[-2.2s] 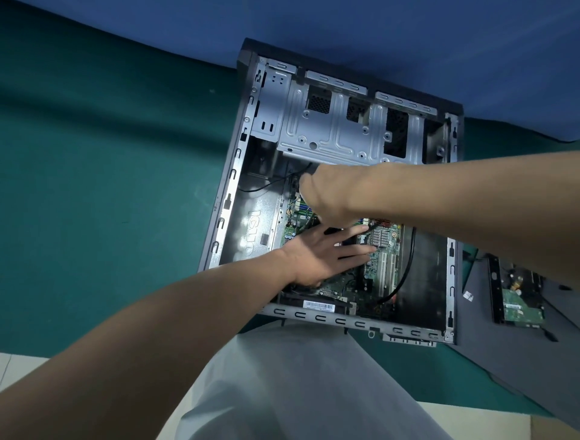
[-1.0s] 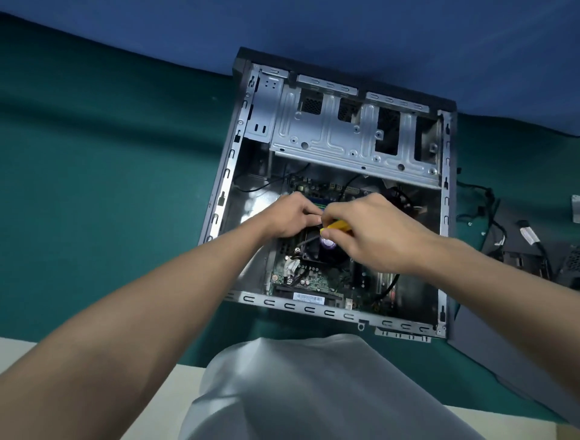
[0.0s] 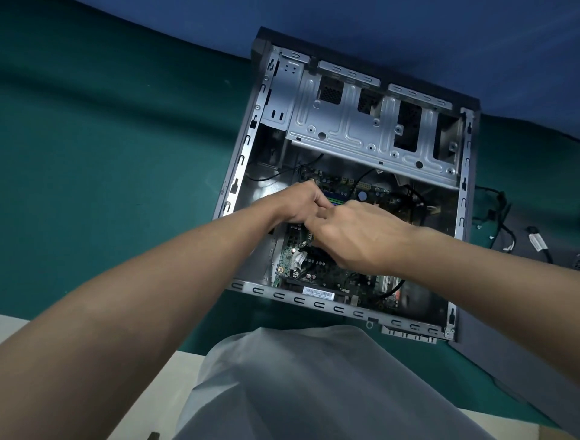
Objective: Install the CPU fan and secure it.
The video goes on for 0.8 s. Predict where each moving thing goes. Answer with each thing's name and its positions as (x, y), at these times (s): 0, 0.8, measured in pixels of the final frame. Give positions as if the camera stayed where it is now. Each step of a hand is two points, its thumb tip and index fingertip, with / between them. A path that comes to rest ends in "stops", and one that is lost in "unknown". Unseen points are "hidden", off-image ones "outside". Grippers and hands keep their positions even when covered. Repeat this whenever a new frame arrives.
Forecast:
left hand: (316, 219)/(331, 225) (329, 217)/(339, 219)
right hand: (324, 232)/(323, 235) (317, 240)/(331, 247)

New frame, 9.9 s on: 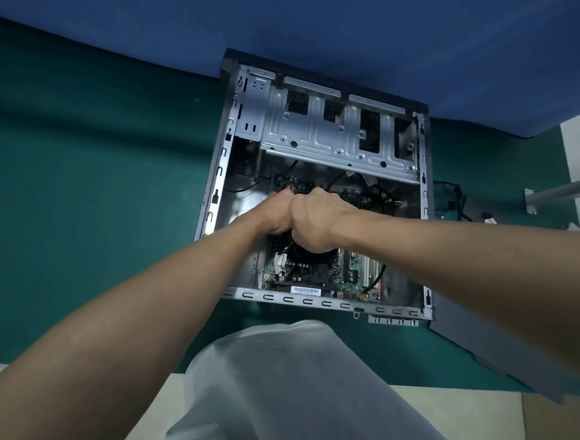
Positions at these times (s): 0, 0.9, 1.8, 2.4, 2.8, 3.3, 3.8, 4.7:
yellow-handled screwdriver: hidden (410, 216) (411, 273) (400, 281) (400, 281) hidden hidden hidden
RAM stick: hidden hidden (421, 250) (420, 249) (413, 247) (404, 232) (323, 194) (363, 208)
left hand: (295, 210)/(297, 205) (352, 240)/(335, 204) (351, 238)/(337, 201) (341, 238)/(336, 203) (346, 234)/(338, 203) (287, 204)/(297, 186) (289, 192)/(283, 196) (285, 190)/(285, 193)
right hand: (302, 221)/(303, 218) (425, 216)/(410, 215) (413, 274)/(415, 275) (422, 262)/(422, 259) (418, 262)/(417, 264) (384, 235)/(385, 243) (318, 200)/(321, 209) (375, 230)/(371, 226)

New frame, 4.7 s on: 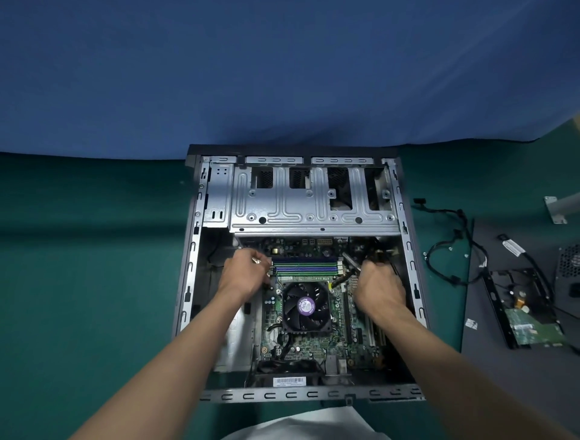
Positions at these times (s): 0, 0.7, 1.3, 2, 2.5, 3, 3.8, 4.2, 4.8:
RAM stick: (352, 262) (287, 250) (286, 257) (293, 255) (301, 256) (301, 255) (308, 258) stops
right hand: (370, 282)/(365, 278) (305, 251)/(311, 265) (307, 257)/(295, 251) (319, 260)/(314, 266) (343, 256)/(322, 254) (344, 258)/(319, 251) (340, 254)/(340, 255) (349, 259)/(344, 256) (335, 254)/(335, 254)

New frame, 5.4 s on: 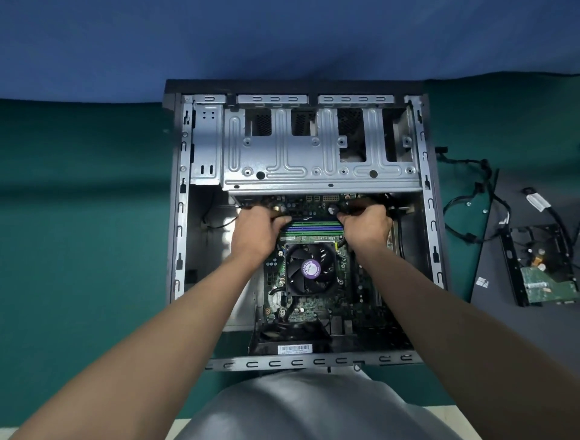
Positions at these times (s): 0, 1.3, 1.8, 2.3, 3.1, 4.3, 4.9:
RAM stick: (313, 220) (318, 232) stops
black internal case cable: hidden (398, 251) (404, 254) (351, 283) (354, 278) (337, 284) (336, 290)
left hand: (288, 215)/(280, 218) (303, 225)/(294, 222) (325, 243)/(317, 236) (384, 241)/(386, 233) (376, 232)/(373, 231) (369, 216)/(371, 216) (387, 220)/(385, 221)
right hand: (341, 211)/(350, 212) (338, 242)/(344, 261) (360, 234)/(359, 248) (373, 266)/(363, 259) (376, 253)/(362, 265) (438, 185)/(444, 181) (434, 183)/(429, 194)

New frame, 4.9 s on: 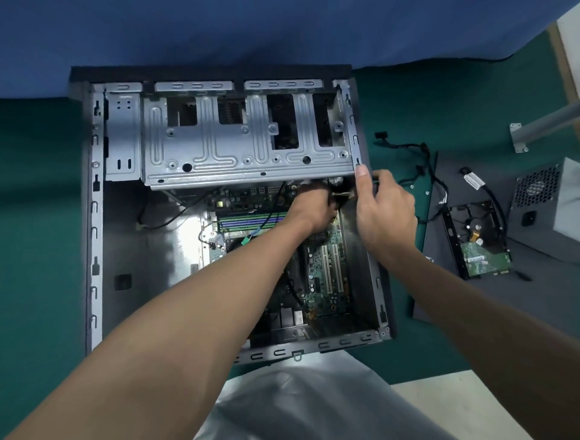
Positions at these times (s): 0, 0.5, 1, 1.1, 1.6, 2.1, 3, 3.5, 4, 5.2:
black internal case cable: (289, 281) (285, 274) (284, 272) (284, 271) (283, 270) (283, 269) (284, 271) (284, 270) (284, 270) (285, 276)
left hand: (332, 207)/(331, 208) (331, 202)/(334, 201) (342, 210)/(341, 201) (341, 208)/(341, 200) (336, 206)/(339, 200) (340, 205)/(339, 196) (342, 209)/(340, 203) (343, 210)/(335, 204) (342, 209)/(336, 204) (341, 203)/(329, 205)

